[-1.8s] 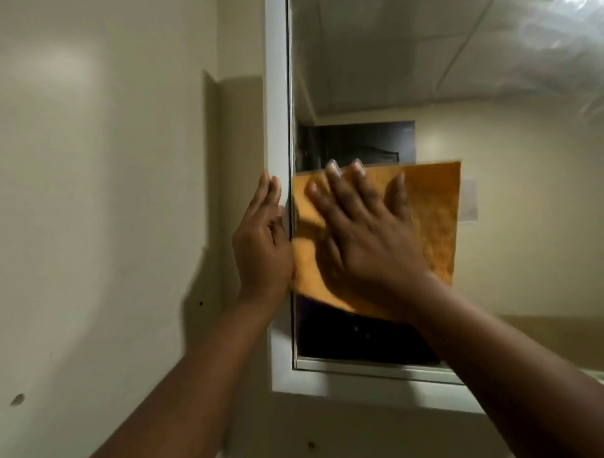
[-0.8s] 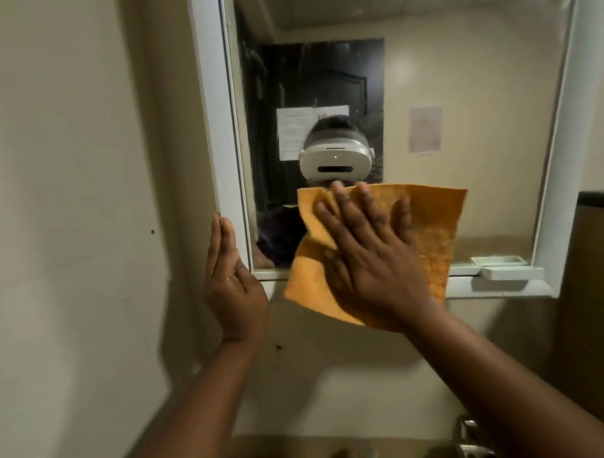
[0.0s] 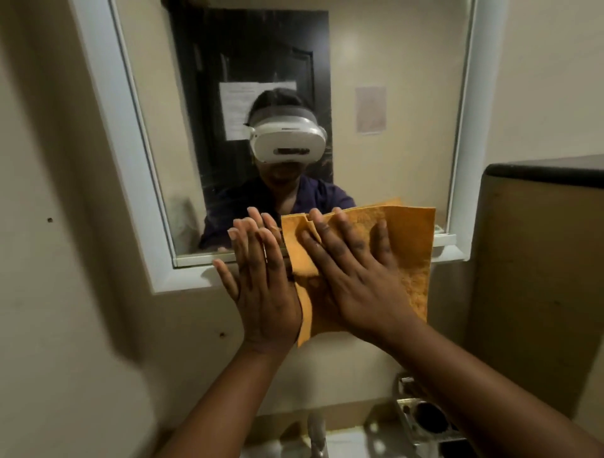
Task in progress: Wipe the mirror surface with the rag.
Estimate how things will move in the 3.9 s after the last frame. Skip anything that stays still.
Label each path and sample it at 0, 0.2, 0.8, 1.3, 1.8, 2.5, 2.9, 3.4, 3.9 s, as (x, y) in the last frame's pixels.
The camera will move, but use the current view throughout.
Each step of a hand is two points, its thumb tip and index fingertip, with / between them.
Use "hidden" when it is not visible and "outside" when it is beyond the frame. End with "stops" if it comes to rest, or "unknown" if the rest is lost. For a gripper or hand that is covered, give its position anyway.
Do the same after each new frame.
orange rag: (361, 270) (402, 261) (448, 224) (440, 223) (434, 136) (448, 97) (454, 115) (452, 29) outside
left hand: (268, 261)/(256, 229) (316, 259)/(295, 220) (365, 261)/(369, 212) (400, 248)/(383, 201) (405, 241)/(382, 192) (434, 218)/(412, 163) (456, 213)/(433, 150) (487, 208)/(465, 139) (512, 160)/(520, 82)
right hand: (314, 275)/(308, 227) (358, 252)/(365, 201) (427, 196)/(466, 148) (448, 205)/(471, 159) (438, 102)/(463, 48) (449, 59)/outside (465, 84)/(490, 22) outside outside

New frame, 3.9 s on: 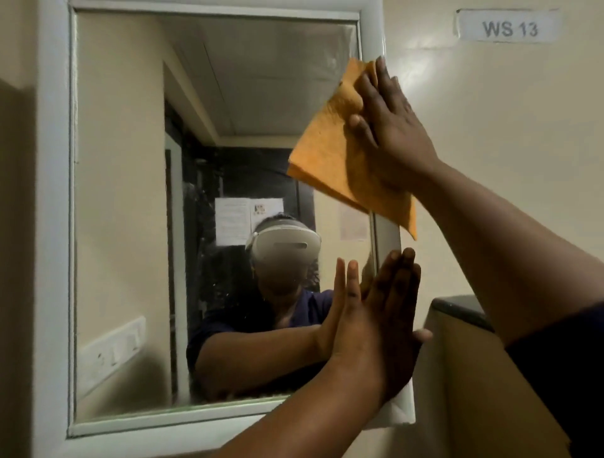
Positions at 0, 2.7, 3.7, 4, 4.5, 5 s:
orange rag: (354, 151) hidden hidden (272, 302) (251, 362) (233, 445)

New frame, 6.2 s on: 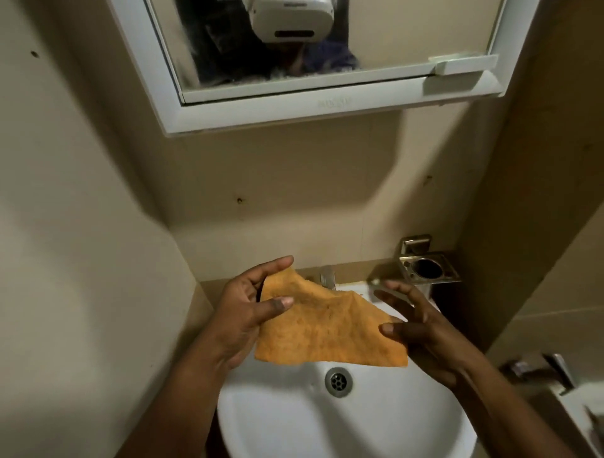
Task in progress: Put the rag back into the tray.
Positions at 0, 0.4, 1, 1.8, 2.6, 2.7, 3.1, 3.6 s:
orange rag: (328, 326) (328, 327) (353, 343) outside outside outside outside outside
left hand: (300, 306)/(295, 260) (283, 307)/(282, 272) (307, 305)/(305, 310) outside outside outside outside outside
right hand: (376, 328)/(376, 282) (382, 328)/(398, 293) (423, 322)/(418, 325) outside outside outside outside outside

